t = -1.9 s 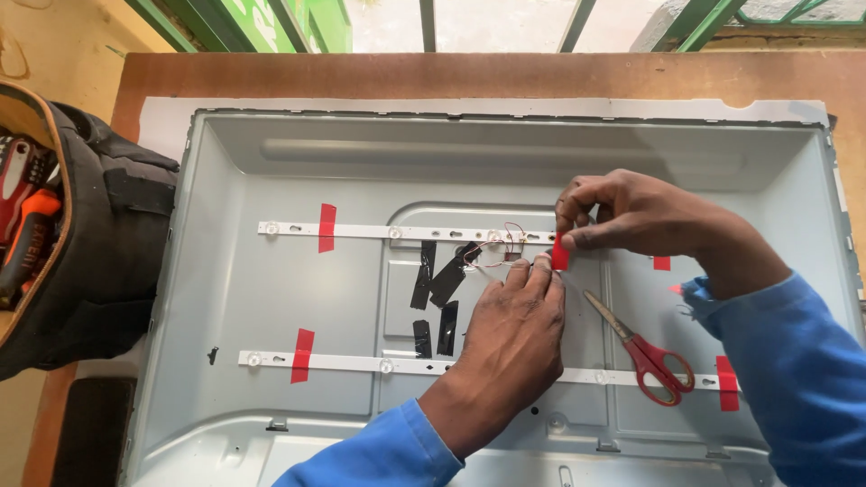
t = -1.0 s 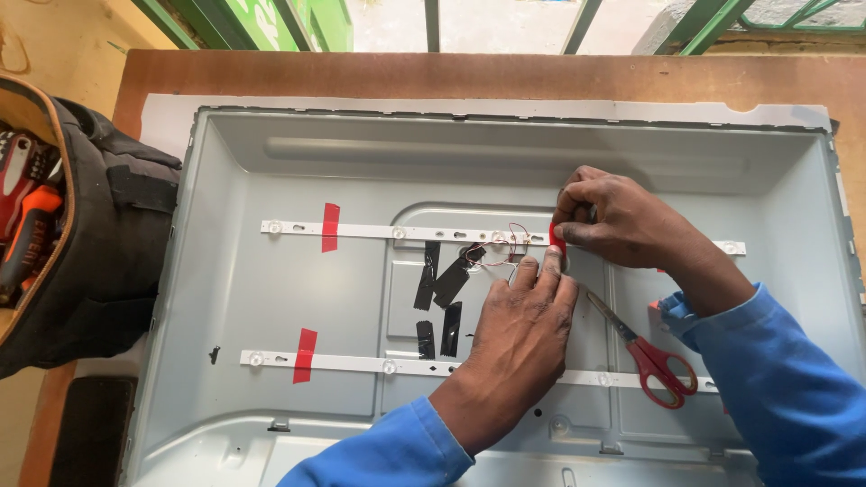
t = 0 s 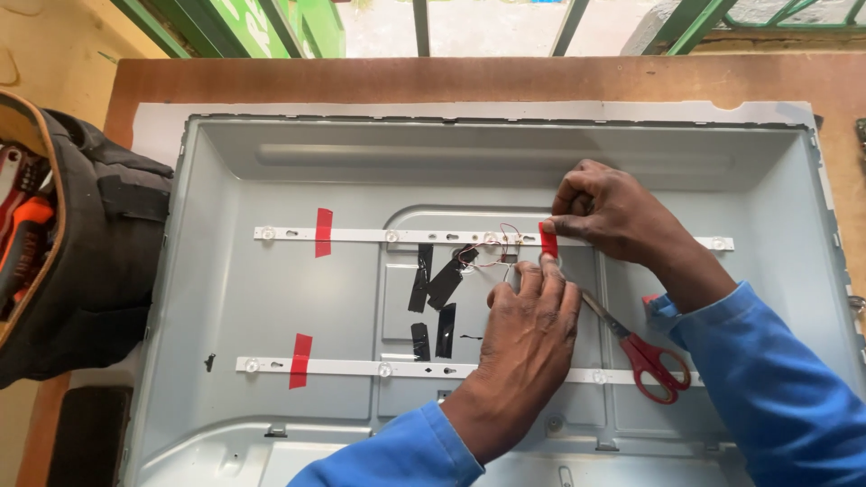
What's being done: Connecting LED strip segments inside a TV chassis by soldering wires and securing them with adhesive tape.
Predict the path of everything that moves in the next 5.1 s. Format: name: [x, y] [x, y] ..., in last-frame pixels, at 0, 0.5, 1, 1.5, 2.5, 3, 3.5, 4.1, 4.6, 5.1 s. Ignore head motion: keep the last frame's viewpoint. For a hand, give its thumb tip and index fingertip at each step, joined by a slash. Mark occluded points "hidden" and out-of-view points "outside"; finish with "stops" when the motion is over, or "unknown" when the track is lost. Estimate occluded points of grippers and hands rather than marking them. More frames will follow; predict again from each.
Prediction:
roll of red tape: hidden hidden hidden [539, 442] [486, 450] [491, 454] [505, 440] [510, 428] [512, 420] [508, 410]
left hand: [558, 317]/[561, 282] [553, 316]/[559, 286] [580, 337]/[583, 253] [559, 461]/[520, 370] [506, 469]/[484, 413] [511, 469]/[494, 415] [518, 463]/[504, 399] [514, 458]/[507, 391] [521, 449]/[510, 384] [523, 444]/[512, 377]
right hand: [544, 227]/[565, 223] [546, 232]/[569, 226] [560, 232]/[565, 230] [527, 449]/[505, 410] outside/[498, 480] outside [524, 471]/[530, 476] [529, 458]/[535, 451] [535, 444]/[537, 425] [536, 431]/[532, 406]

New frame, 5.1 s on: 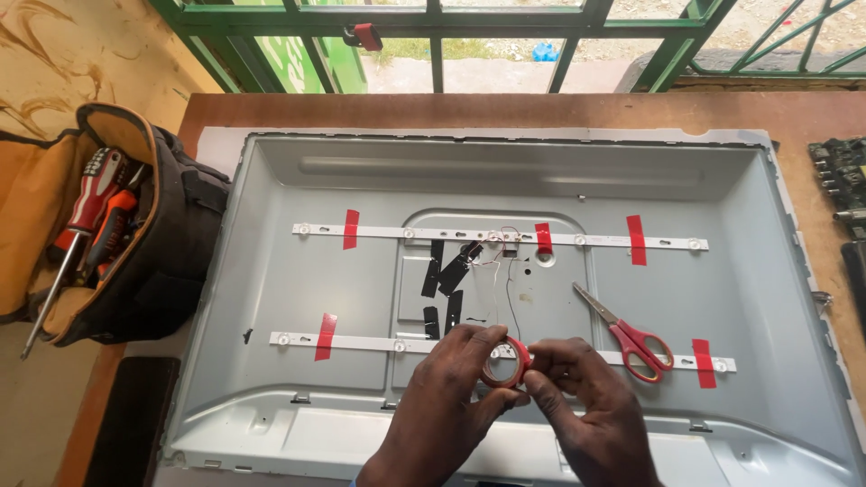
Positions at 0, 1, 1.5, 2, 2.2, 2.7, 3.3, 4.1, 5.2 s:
red-handled scissors: [624, 333] [624, 333] [624, 333] [624, 333] [621, 337] [623, 333] [594, 397] [637, 294] [633, 292]
roll of red tape: [505, 363] [521, 342] [496, 352] [464, 345] [452, 342] [459, 350] [498, 391] [478, 408] hidden
piece of red tape: hidden hidden [542, 340] [521, 331] [473, 322] [476, 320] [514, 336] [499, 349] [569, 347]
left hand: [518, 393]/[508, 334] [534, 368]/[505, 361] [537, 349]/[502, 362] [507, 333]/[513, 344] [448, 317]/[469, 335] [453, 349]/[484, 333] [504, 393]/[523, 331] [482, 425]/[514, 377] [516, 442]/[519, 415]
right hand: [528, 378]/[525, 358] [547, 355]/[549, 373] [560, 324]/[555, 335] [585, 291]/[582, 286] [629, 353]/[640, 349] [637, 356]/[644, 337] [621, 422]/[583, 392] [647, 316]/[648, 306] [579, 343]/[581, 357]

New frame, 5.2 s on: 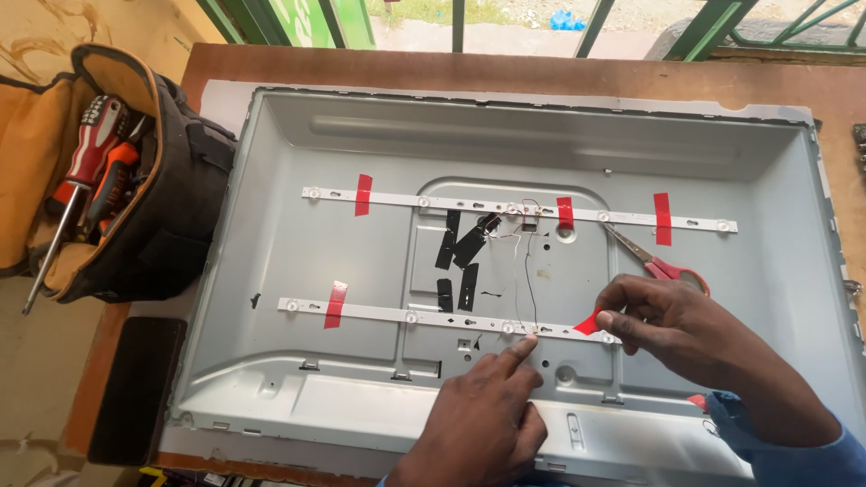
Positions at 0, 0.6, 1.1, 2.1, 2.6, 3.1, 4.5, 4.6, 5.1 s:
red-handled scissors: [658, 268] [658, 268] [658, 268] [658, 268] [658, 268] hidden [43, 138] [37, 125] [80, 183]
roll of red tape: hidden hidden hidden hidden hidden [475, 387] [23, 180] [7, 146] [65, 179]
piece of red tape: [589, 323] [510, 363] [485, 325] [487, 319] [489, 320] [494, 331] stops
left hand: [531, 415]/[534, 388] [490, 413]/[483, 391] [483, 412]/[481, 388] [506, 429]/[496, 386] [500, 411]/[492, 375] [487, 392]/[489, 379] [46, 124]/[89, 145] [35, 112]/[48, 109] [268, 260]/[231, 211]
right hand: [599, 320]/[600, 334] [518, 362]/[519, 360] [496, 314]/[494, 315] [488, 309]/[514, 298] [480, 308]/[517, 297] [618, 270]/[617, 242] [71, 175]/[46, 154] [42, 205]/[17, 176] [363, 349]/[374, 314]

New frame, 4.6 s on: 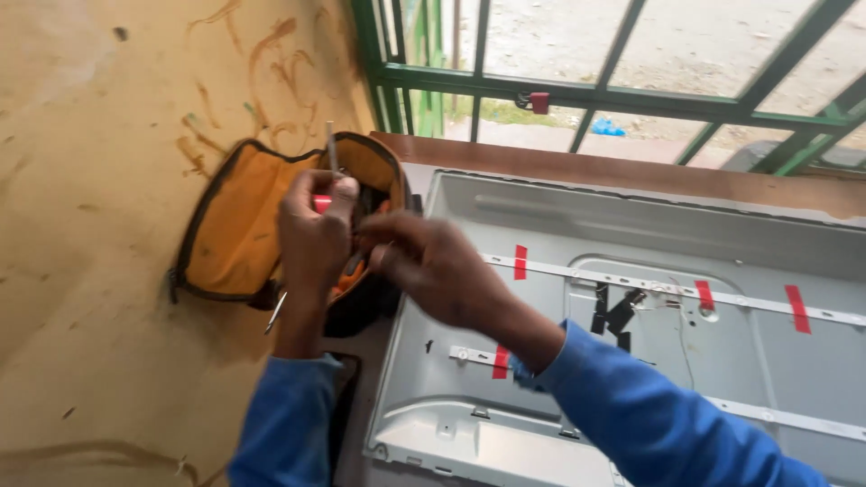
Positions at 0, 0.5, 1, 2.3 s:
red-handled scissors: [338, 189] [374, 231] stops
roll of red tape: [322, 203] [316, 229] stops
grey metal TV chassis with LED strips: [652, 352] [652, 352] [675, 353] [813, 218]
left hand: [350, 181]/[344, 179] [503, 308]/[482, 266] [638, 471]/[628, 481] outside
right hand: [374, 248]/[354, 226] [585, 393]/[584, 364] outside [732, 268]/[713, 278]

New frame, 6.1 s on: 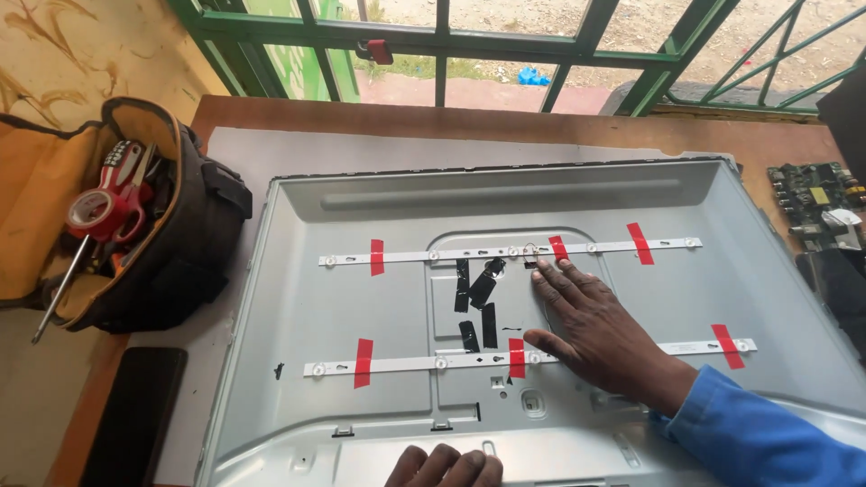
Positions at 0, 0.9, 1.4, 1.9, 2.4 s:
left hand: [476, 463]/[488, 469] [550, 373]/[535, 296] [540, 350]/[545, 269] [529, 359]/[544, 280] [529, 355]/[546, 282]
right hand: [530, 336]/[533, 274] [542, 303]/[553, 276] [543, 305]/[547, 294] [549, 302]/[540, 284] [546, 303]/[542, 282]

